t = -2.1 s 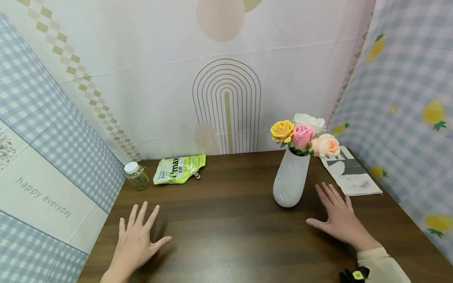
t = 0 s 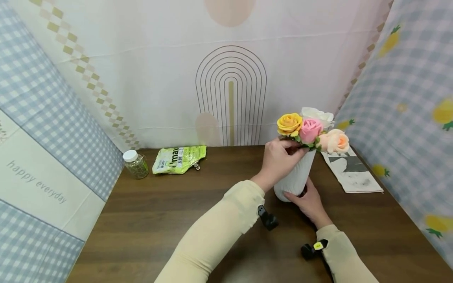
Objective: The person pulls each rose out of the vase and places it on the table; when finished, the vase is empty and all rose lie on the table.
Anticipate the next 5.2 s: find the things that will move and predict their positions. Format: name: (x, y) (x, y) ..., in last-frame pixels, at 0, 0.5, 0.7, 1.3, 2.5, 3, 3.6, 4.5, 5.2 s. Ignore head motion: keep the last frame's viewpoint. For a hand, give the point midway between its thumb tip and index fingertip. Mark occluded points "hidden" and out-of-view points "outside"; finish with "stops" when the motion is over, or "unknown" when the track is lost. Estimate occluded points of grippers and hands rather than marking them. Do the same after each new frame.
pink rose: (310, 131) (310, 131) (310, 130) (307, 123) (300, 123) (278, 118) (250, 116) (165, 132) (124, 161)
left hand: (307, 148) (307, 148) (307, 147) (304, 140) (302, 140) (292, 134) (273, 128) (197, 133) (151, 168)

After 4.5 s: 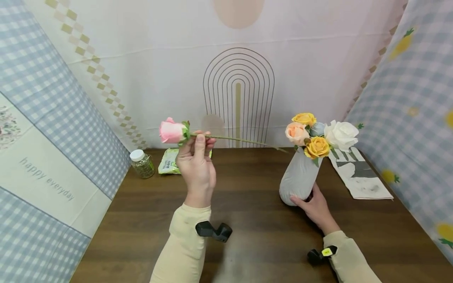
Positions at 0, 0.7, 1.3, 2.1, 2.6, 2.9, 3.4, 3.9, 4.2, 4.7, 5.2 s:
pink rose: (172, 131) (129, 160) (124, 157) (166, 166) (172, 175) (173, 176) (174, 176) (174, 175) (172, 176) stops
left hand: (204, 133) (157, 167) (142, 171) (165, 182) (169, 190) (170, 192) (171, 193) (171, 193) (169, 193) (164, 191) (205, 168)

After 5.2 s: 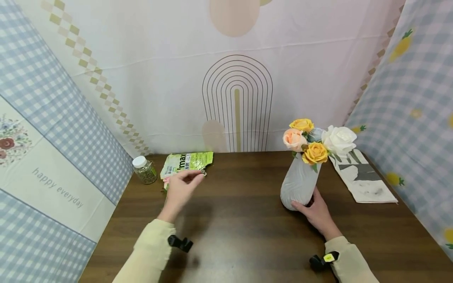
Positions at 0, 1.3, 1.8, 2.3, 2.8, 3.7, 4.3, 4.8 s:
yellow rose: (315, 153) (316, 153) (321, 152) (316, 147) (308, 145) (286, 132) (272, 127) (226, 121)
left hand: (205, 174) (316, 163) (320, 158) (316, 157) (307, 153) (297, 142) (287, 136) (247, 126)

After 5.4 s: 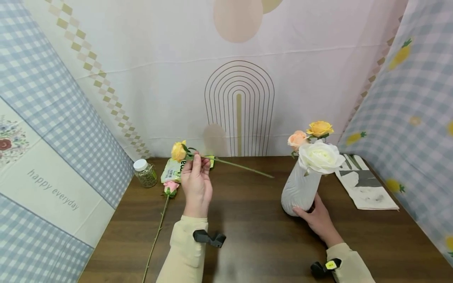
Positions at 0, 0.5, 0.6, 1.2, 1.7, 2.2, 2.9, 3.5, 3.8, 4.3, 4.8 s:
yellow rose: (179, 151) (158, 169) (158, 169) (175, 170) (188, 183) (188, 185) stops
left hand: (200, 153) (178, 174) (177, 176) (183, 185) (188, 197) (186, 200) (187, 201) (186, 202) stops

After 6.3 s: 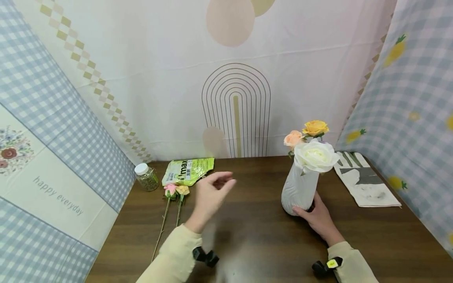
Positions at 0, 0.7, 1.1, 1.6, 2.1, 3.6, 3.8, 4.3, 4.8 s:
white rose: (316, 156) (316, 156) (314, 155) (317, 155) (310, 145) (300, 136) (291, 134) (272, 128) (247, 126)
left hand: (236, 178) (303, 163) (312, 165) (309, 165) (308, 155) (299, 150) (297, 147) (290, 138) (270, 132)

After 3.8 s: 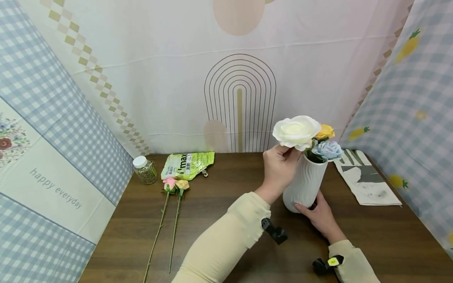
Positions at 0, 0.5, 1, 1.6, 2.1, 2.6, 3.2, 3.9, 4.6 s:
white rose: (297, 131) (278, 124) (252, 122) (191, 128) (165, 157) (185, 167) (200, 173) (203, 181) (199, 181)
left hand: (305, 145) (298, 136) (277, 129) (215, 128) (187, 158) (196, 180) (210, 190) (205, 197) (199, 198)

